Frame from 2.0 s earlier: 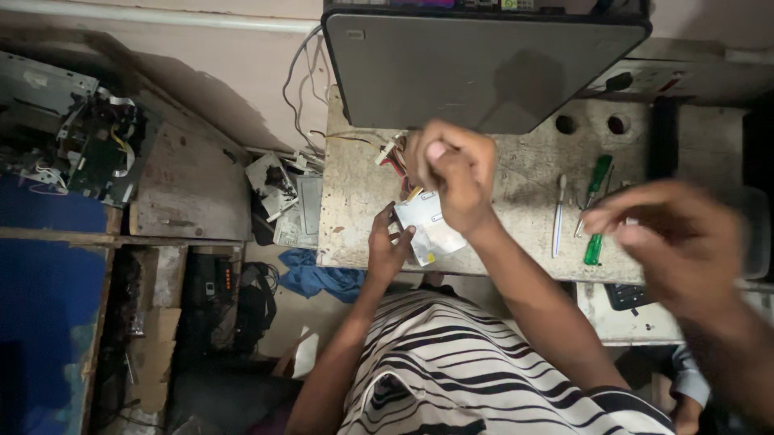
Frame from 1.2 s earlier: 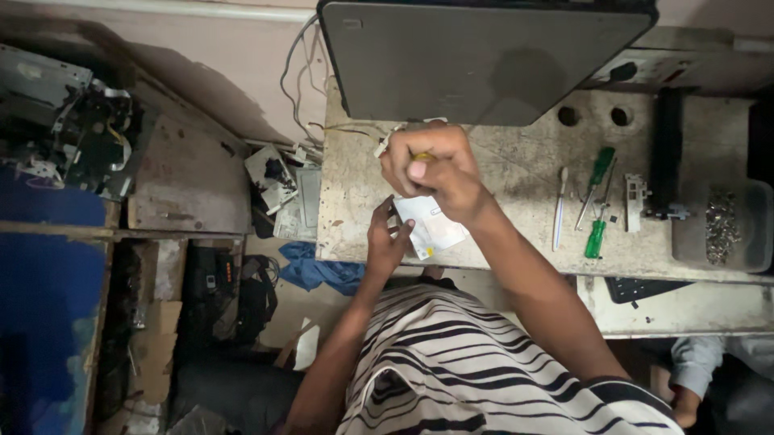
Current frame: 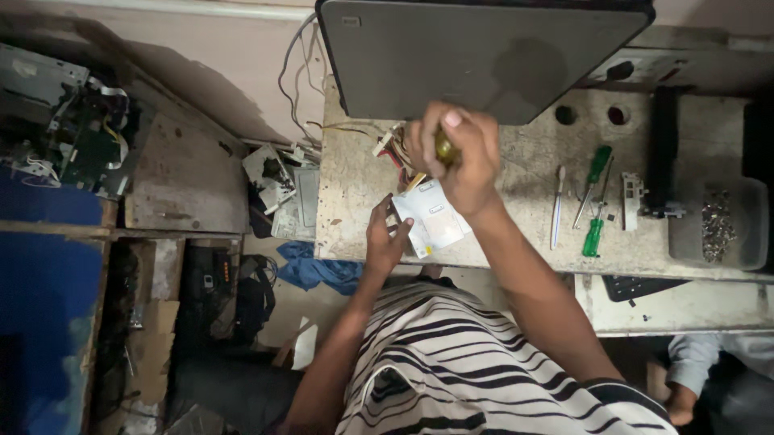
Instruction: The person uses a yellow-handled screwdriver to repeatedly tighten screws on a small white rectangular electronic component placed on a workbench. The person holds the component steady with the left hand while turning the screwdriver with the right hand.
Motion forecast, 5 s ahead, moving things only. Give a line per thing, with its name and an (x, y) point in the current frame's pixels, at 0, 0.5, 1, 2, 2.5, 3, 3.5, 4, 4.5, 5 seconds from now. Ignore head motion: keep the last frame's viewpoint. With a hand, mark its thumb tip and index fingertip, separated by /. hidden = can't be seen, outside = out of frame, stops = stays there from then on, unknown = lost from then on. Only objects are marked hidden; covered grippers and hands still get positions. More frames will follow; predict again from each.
yellow-handled screwdriver: (439, 156) (430, 155) (427, 167) (420, 159) (428, 174) (431, 159) (424, 147) (434, 146) (439, 141) (434, 160)
right hand: (450, 114)/(432, 155) (465, 125)/(438, 142) (440, 130)/(436, 136) (426, 127)/(417, 163) (427, 137)/(416, 166) (422, 141)/(410, 158) (413, 139)/(409, 141) (448, 112)/(432, 126) (457, 109)/(431, 134) (439, 128)/(421, 164)

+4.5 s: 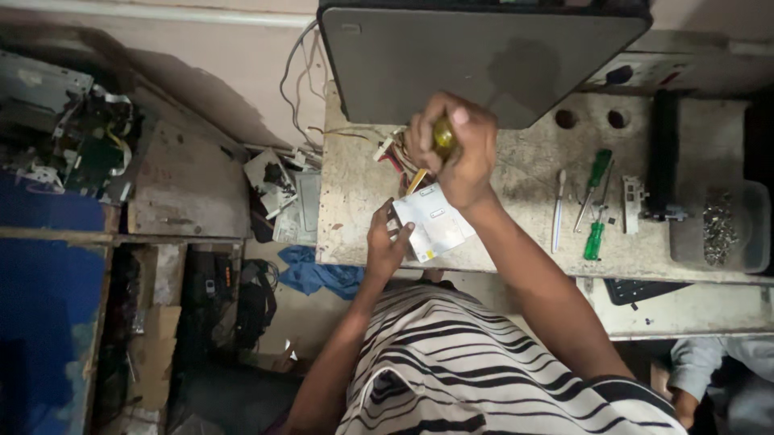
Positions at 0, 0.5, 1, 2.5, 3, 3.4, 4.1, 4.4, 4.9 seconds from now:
yellow-handled screwdriver: (439, 146) (435, 165) (432, 156) (419, 170) (425, 174) (434, 169) (625, 248) (621, 283) (643, 278)
left hand: (411, 224)/(391, 199) (412, 224)/(390, 199) (412, 223)/(391, 197) (411, 222)/(390, 197) (413, 221)/(392, 196) (402, 208)/(401, 191) (406, 190)/(404, 183) (435, 157)/(427, 146) (431, 170)/(427, 143)
right hand: (457, 115)/(432, 140) (439, 133)/(422, 169) (456, 125)/(428, 142) (412, 141)/(410, 172) (426, 152)/(415, 171) (451, 151)/(436, 161) outside/(728, 274) (773, 306)/(709, 309) outside/(716, 302)

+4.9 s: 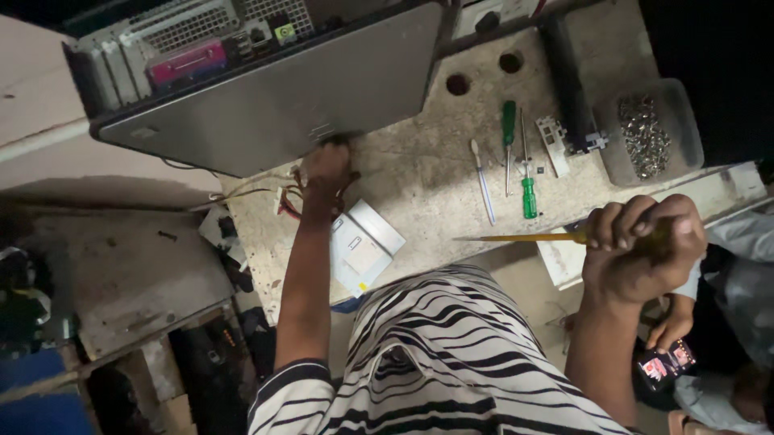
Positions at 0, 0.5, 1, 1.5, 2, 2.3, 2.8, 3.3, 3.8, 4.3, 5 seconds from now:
yellow-handled screwdriver: (568, 237) (570, 226) (467, 211) (370, 237) (353, 236) (282, 230) (276, 244) (260, 254) (283, 223) (265, 233) (260, 238)
left hand: (362, 175)/(346, 151) (348, 159)/(339, 155) (312, 238)/(301, 226) (348, 239)/(329, 226) stops
right hand: (691, 219)/(643, 239) (689, 199)/(643, 221) (609, 174)/(556, 192) (442, 200)/(431, 217) (394, 192)/(397, 213) (268, 197)/(290, 214) (257, 206)/(286, 226) (239, 239)/(271, 247) (258, 190)/(295, 219) (243, 188)/(249, 202) (235, 198)/(248, 201)

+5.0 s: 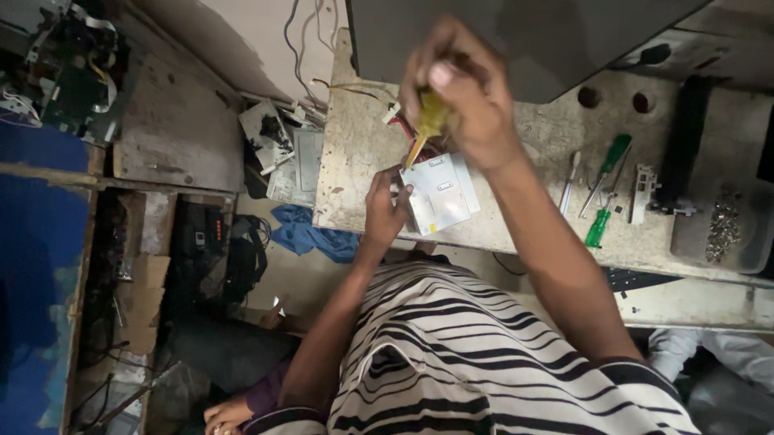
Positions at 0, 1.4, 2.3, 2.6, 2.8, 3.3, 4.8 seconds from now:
yellow-handled screwdriver: (427, 124) (425, 145) (437, 138) (451, 142) (488, 149) (592, 169) (539, 176)
white power supply unit with wires: (440, 193) (442, 199) (434, 197) (434, 198) (441, 216) (442, 192) (432, 195)
left hand: (409, 187)/(402, 166) (423, 198)/(398, 168) (424, 196)/(398, 167) (424, 199)/(398, 169) (420, 203)/(400, 176) (423, 194)/(398, 165) (408, 200)/(386, 168)
right hand: (442, 72)/(432, 85) (450, 119)/(445, 152) (462, 102)/(442, 119) (479, 121)/(450, 139) (410, 167)/(387, 181) (600, 204)/(599, 175) (500, 252)/(505, 237)

